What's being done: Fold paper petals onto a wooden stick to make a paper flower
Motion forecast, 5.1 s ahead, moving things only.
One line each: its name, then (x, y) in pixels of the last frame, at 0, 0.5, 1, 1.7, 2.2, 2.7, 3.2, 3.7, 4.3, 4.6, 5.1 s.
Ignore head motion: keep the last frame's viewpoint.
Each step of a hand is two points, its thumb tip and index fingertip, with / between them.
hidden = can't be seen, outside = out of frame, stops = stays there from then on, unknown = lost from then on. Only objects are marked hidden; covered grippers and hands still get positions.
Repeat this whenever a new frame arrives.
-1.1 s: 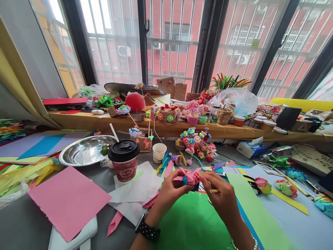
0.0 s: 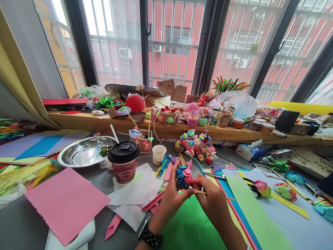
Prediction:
pink and blue paper flower: (185, 177) (180, 176) (179, 178) (185, 181) stops
thin wooden stick: (213, 195) (208, 194) (207, 181) (210, 190) (210, 194) (211, 202) (214, 194) (211, 191) stops
left hand: (195, 188)/(180, 161) (188, 184)/(180, 165) (185, 184)/(179, 166) (191, 190)/(187, 169) (192, 193)/(188, 173) (190, 197)/(185, 173) (186, 190)/(188, 189) (183, 191)/(187, 191) (183, 190)/(186, 190) (185, 186)/(187, 189) (185, 185)/(187, 189)
right hand: (195, 186)/(193, 187) (210, 178)/(205, 186) (206, 179)/(200, 187) (192, 187)/(191, 187) (190, 191)/(192, 193) (188, 194)/(189, 195) (192, 190)/(189, 192) (191, 189)/(188, 192) (189, 188)/(187, 191) (189, 186)/(186, 188) (189, 186)/(185, 187)

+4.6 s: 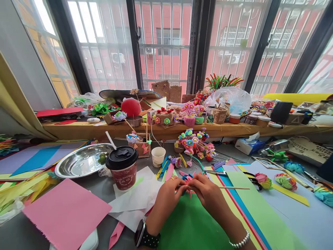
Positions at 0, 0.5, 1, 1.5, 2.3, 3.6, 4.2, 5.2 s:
pink and blue paper flower: (187, 182) (187, 183) (188, 182) (186, 181) (188, 180) (189, 177) (181, 185) (182, 182)
thin wooden stick: (214, 187) (213, 187) (214, 185) (212, 190) (211, 194) (211, 188) (201, 189) (205, 184)
left hand: (186, 186)/(189, 188) (187, 185)/(189, 189) (189, 183)/(190, 189) (187, 184)/(189, 186) (189, 187)/(190, 189) (184, 179)/(183, 174) (175, 171)/(184, 168) (179, 172)/(188, 172)
right hand: (191, 185)/(188, 187) (190, 185)/(186, 187) (192, 184)/(189, 188) (189, 185)/(187, 186) (190, 183)/(191, 189) (192, 182)/(194, 187) (188, 195)/(185, 197) (190, 190)/(188, 191)

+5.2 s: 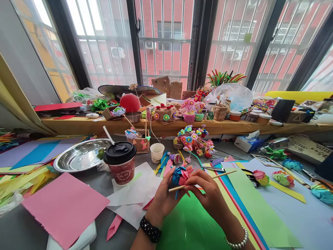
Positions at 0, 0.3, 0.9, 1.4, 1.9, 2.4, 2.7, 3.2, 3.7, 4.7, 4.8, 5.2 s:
pink and blue paper flower: (180, 178) (180, 177) (181, 177) (181, 178) (182, 180) (182, 180) (180, 178) (180, 179) (181, 179) (184, 170) (184, 169) (186, 168)
thin wooden stick: (202, 181) (202, 181) (201, 181) (201, 182) (202, 183) (206, 182) (203, 184) (203, 182) (204, 185) (210, 175) stops
left hand: (177, 168)/(186, 168) (175, 168)/(185, 167) (177, 169)/(184, 163) (177, 170)/(184, 162) (179, 173)/(186, 168) (177, 171)/(183, 162) (175, 170)/(180, 161) (174, 170)/(179, 160) (176, 171)/(181, 161) (175, 168)/(176, 161) (177, 171)/(176, 160) (170, 162)/(176, 159)
right hand: (187, 186)/(185, 187) (187, 185)/(185, 186) (187, 183)/(187, 185) (188, 185)/(189, 187) (188, 187)/(192, 191) (188, 188)/(190, 182) (190, 185)/(186, 183) (190, 186)/(186, 181) (189, 184)/(184, 182) (201, 171)/(199, 175) (201, 171)/(200, 176) (203, 170)/(204, 176)

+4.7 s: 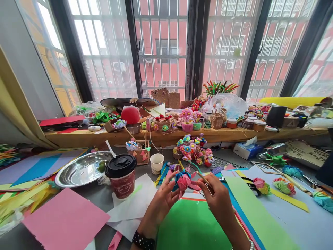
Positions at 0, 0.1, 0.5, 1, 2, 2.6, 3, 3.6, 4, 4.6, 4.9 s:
pink and blue paper flower: (184, 181) (184, 179) (186, 178) (185, 176) (186, 178) (190, 179) (187, 179) (189, 183) (189, 185) (190, 187) (191, 202)
thin wooden stick: (209, 185) (210, 185) (211, 186) (209, 189) (207, 192) (206, 195) (207, 200) (206, 199) (206, 199) (206, 195) (208, 192)
left hand: (175, 179)/(176, 171) (177, 182)/(176, 171) (170, 173)/(176, 169) (186, 187)/(176, 169) (181, 182)/(174, 173) (187, 194)/(189, 184) (184, 194)/(188, 187) (183, 192)/(187, 186) (183, 193)/(186, 188) (184, 193)/(188, 189) (190, 195)/(191, 195)
right hand: (200, 181)/(199, 185) (200, 181)/(200, 186) (202, 180)/(204, 187) (201, 182)/(202, 190) (197, 188)/(194, 189) (195, 189)/(194, 190) (192, 194)/(190, 190) (191, 192)/(190, 191) (190, 193)/(189, 190) (194, 191)/(189, 186) (192, 193)/(192, 193)

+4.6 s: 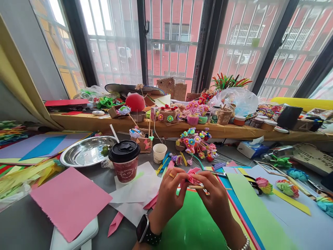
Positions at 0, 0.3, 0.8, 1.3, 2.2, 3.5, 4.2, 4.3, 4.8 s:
pink and blue paper flower: (192, 178) (192, 193) (195, 208) (195, 210) (192, 203) (188, 185) stops
left hand: (186, 183)/(190, 180) (192, 186)/(192, 186) (195, 193)/(193, 191) (195, 193)/(193, 192) (194, 189)/(189, 190) (195, 194)/(193, 178) (197, 200)/(194, 181) (197, 198)/(193, 182) (196, 193)/(190, 175)
right hand: (196, 183)/(191, 177) (194, 184)/(194, 185) (193, 190)/(196, 192) (195, 194)/(195, 192) (194, 189)/(194, 191) (197, 183)/(191, 176) (197, 187)/(190, 182) (197, 186)/(190, 182) (197, 182)/(194, 178)

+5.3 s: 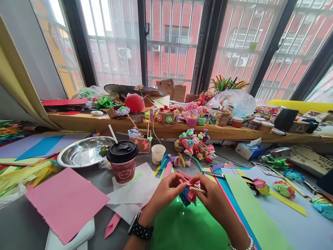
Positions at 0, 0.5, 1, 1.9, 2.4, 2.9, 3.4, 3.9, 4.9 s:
pink and blue paper flower: (187, 194) (188, 189) (189, 188) (188, 185) (188, 185) (186, 197) (183, 198) (180, 193) (180, 192)
thin wooden stick: (204, 192) (204, 193) (207, 191) (206, 192) (207, 194) (204, 199) (204, 197) (202, 202) (201, 205)
left hand: (188, 184)/(187, 184) (185, 185)/(189, 182) (183, 186)/(188, 185) (183, 183)/(186, 184) (184, 185)/(187, 186) (186, 180)/(187, 179) (186, 181)/(184, 182) (183, 176)/(180, 179) (182, 175)/(181, 178)
right hand: (196, 187)/(191, 186) (193, 188)/(188, 186) (192, 184)/(188, 183) (192, 183)/(189, 182) (193, 185)/(188, 182) (192, 188)/(187, 187) (192, 186)/(186, 186) stops

